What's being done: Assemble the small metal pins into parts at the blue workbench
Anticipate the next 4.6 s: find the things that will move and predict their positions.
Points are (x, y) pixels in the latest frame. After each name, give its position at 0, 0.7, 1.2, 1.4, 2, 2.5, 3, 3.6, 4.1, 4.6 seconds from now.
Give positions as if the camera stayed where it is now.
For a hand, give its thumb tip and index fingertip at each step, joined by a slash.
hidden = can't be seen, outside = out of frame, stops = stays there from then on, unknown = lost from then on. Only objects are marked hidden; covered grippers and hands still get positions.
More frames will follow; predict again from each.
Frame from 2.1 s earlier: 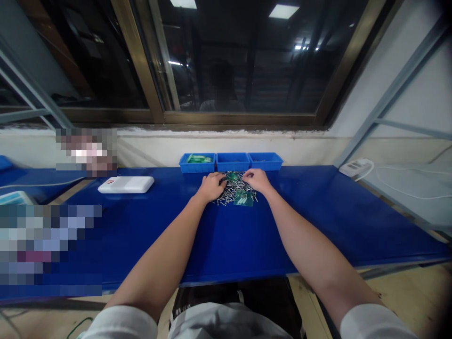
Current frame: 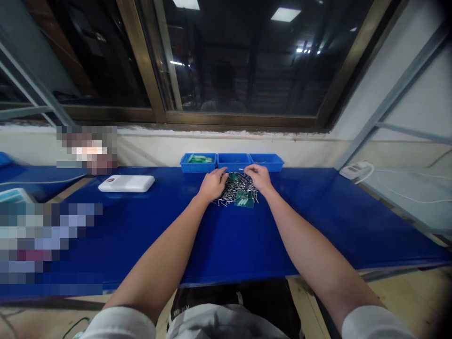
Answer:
left hand: (228, 174)/(228, 169) (220, 176)/(221, 165) (224, 179)/(225, 171) (229, 182)/(229, 176) (229, 184)/(232, 183) (229, 183)/(233, 180) (231, 178)/(232, 178) (225, 174)/(225, 168) (216, 172)/(220, 169) (219, 178)/(219, 174)
right hand: (246, 171)/(244, 172) (257, 169)/(266, 157) (257, 170)/(256, 165) (245, 178)/(246, 177) (243, 177)/(243, 174) (246, 174)/(245, 176) (238, 174)/(238, 179) (251, 169)/(249, 168) (263, 168)/(265, 158) (250, 175)/(247, 172)

